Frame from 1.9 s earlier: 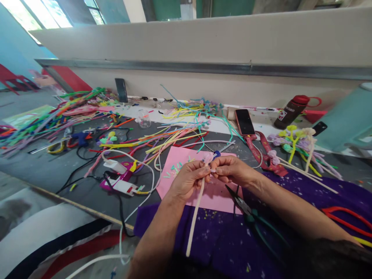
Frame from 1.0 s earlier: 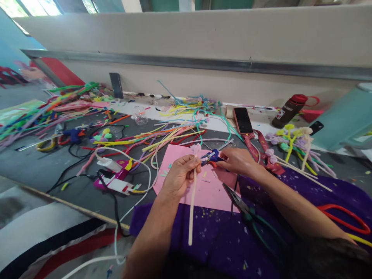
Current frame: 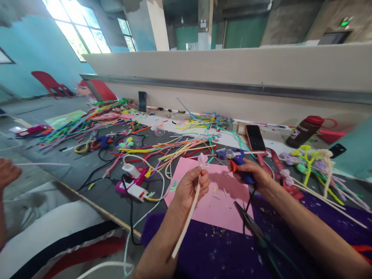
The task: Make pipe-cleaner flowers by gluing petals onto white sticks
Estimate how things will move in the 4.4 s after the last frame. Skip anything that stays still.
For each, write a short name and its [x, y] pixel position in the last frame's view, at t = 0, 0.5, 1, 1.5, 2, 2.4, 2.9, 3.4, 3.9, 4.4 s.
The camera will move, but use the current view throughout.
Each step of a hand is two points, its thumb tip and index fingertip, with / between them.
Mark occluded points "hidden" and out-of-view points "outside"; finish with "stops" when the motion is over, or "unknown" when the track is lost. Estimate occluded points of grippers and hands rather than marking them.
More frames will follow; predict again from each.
pale pink pipe-cleaner flower on a white stem: [194, 203] [201, 202] [203, 197] [200, 200] [197, 207] [195, 210] stops
blue hot glue gun: [235, 157] [243, 154] [241, 164] [238, 167] [234, 170] [232, 170] [231, 171] [231, 171] [232, 169] [233, 168]
left hand: [203, 168]/[203, 176] [205, 169]/[205, 176] [208, 170]/[206, 177] [208, 173]/[206, 180] [206, 174]/[206, 179] stops
right hand: [238, 168]/[233, 167] [247, 163]/[240, 163] [246, 177]/[244, 180] [243, 180]/[245, 181] [241, 182]/[238, 178] [239, 182]/[236, 177] [238, 183]/[234, 174] [237, 182]/[233, 174] [239, 178]/[240, 179] [238, 177]/[241, 180]

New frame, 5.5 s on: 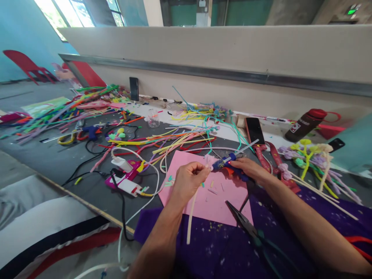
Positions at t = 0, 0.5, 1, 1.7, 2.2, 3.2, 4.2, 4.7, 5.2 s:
pale pink pipe-cleaner flower on a white stem: [194, 198] [196, 202] [199, 203] [196, 209] [196, 209] [193, 211] [193, 213] [193, 214] [195, 209]
left hand: [210, 169]/[208, 176] [217, 174]/[213, 183] [219, 172]/[214, 182] [215, 182]/[217, 187] [216, 181]/[217, 188] [216, 183]/[217, 188] [220, 186]/[221, 191] [221, 189]/[220, 196] [221, 184]/[220, 190]
right hand: [230, 162]/[232, 172] [225, 180]/[223, 175] [222, 179]/[220, 176] [228, 179]/[224, 179] [229, 178]/[223, 179] [229, 176]/[224, 178] [230, 178]/[227, 181] [231, 181]/[229, 185] [231, 178]/[225, 178]

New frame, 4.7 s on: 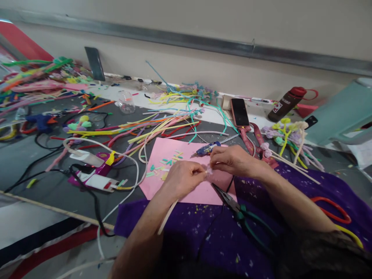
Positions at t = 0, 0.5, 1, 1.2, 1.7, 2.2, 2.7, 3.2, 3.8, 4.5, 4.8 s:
pale pink pipe-cleaner flower on a white stem: [176, 203] [177, 199] [175, 193] [178, 192] [177, 191] [183, 185] [184, 183] [190, 209] outside outside outside
left hand: [204, 175]/[204, 181] [204, 170]/[204, 176] [204, 170]/[203, 176] [205, 171]/[205, 177] [205, 166]/[205, 173] [199, 158]/[203, 167] [200, 156]/[204, 163] [194, 176]/[196, 176] outside outside outside
right hand: [214, 166]/[213, 170] [214, 163]/[208, 164] [221, 150]/[208, 147] [219, 155]/[205, 155] [221, 144]/[208, 139] [223, 148]/[209, 143] [218, 149]/[206, 144] [219, 149]/[208, 144] outside outside outside/[201, 274]

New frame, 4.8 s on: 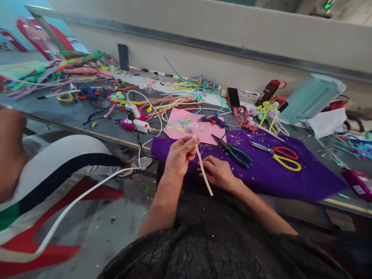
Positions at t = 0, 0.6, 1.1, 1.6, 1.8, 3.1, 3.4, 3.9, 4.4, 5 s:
pale pink pipe-cleaner flower on a white stem: [199, 158] [192, 149] [190, 140] [190, 146] [193, 150] [205, 167] [205, 169] [201, 170] [201, 169] [207, 168]
scissors with red and yellow handles: [275, 153] [275, 153] [275, 153] [275, 153] [275, 153] [275, 153] [272, 151] [275, 154] [279, 158] [246, 157]
left hand: [197, 141]/[198, 141] [188, 128]/[190, 130] [188, 119]/[190, 121] [189, 128]/[190, 129] [192, 130]/[193, 131] [208, 147]/[207, 148] [207, 149]/[207, 149] [203, 148]/[203, 150] [200, 147]/[201, 149] [206, 150]/[206, 150]
right hand: [202, 172]/[200, 165] [201, 168]/[199, 167] [202, 183]/[196, 180] [192, 184]/[190, 178] [194, 188]/[193, 185] [254, 158]/[250, 156] [283, 158]/[281, 152] unknown

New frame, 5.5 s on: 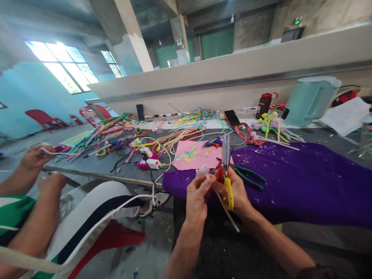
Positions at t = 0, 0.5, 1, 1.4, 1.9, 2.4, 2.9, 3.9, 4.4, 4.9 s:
pale pink pipe-cleaner flower on a white stem: [220, 198] [225, 203] [223, 204] [222, 205] [199, 210] [198, 212] [196, 211] [214, 213] [212, 196] [213, 194]
scissors with red and yellow handles: [226, 175] [229, 176] [225, 178] [224, 179] [229, 193] [221, 193] [222, 195] [228, 185] [227, 180] [225, 175]
left hand: [212, 180]/[210, 177] [197, 177]/[198, 174] [196, 177]/[197, 173] [211, 188]/[212, 187] [194, 186]/[196, 187] [198, 188]/[199, 189] [198, 191]/[199, 192] [205, 188]/[206, 186] [209, 187]/[209, 185] [209, 185]/[210, 180]
right hand: [211, 186]/[218, 173] [215, 190]/[217, 179] [212, 191]/[215, 180] [212, 193]/[216, 183] [227, 205]/[226, 190] [224, 205]/[224, 189] [224, 207]/[225, 192] [214, 201]/[218, 189] [211, 190]/[215, 182] [210, 185]/[216, 176]

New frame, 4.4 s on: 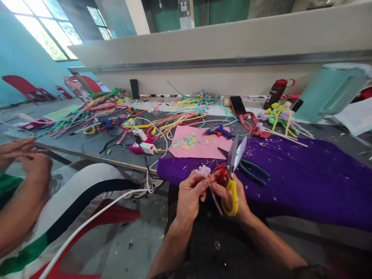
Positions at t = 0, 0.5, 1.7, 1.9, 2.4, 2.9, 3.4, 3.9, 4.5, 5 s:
pale pink pipe-cleaner flower on a white stem: [212, 191] [213, 190] [215, 194] [215, 193] [213, 195] [205, 201] [204, 205] [206, 200] [203, 198] [201, 197]
scissors with red and yellow handles: [231, 175] [231, 170] [230, 175] [227, 175] [218, 182] [226, 186] [217, 189] stops
left hand: [210, 181]/[209, 179] [209, 179]/[211, 173] [205, 181]/[203, 191] [205, 179]/[207, 179] [211, 182]/[208, 184] [197, 178]/[197, 181] [198, 184]/[198, 186] [200, 186]/[200, 188] [200, 186]/[198, 187] [197, 186]/[196, 186]
right hand: [211, 185]/[216, 175] [211, 179]/[218, 169] [211, 185]/[218, 176] [209, 185]/[217, 177] [209, 188]/[213, 181] [215, 201]/[221, 184] [216, 204]/[219, 188] [216, 204]/[220, 188] [215, 202]/[220, 192] [213, 204]/[220, 195]

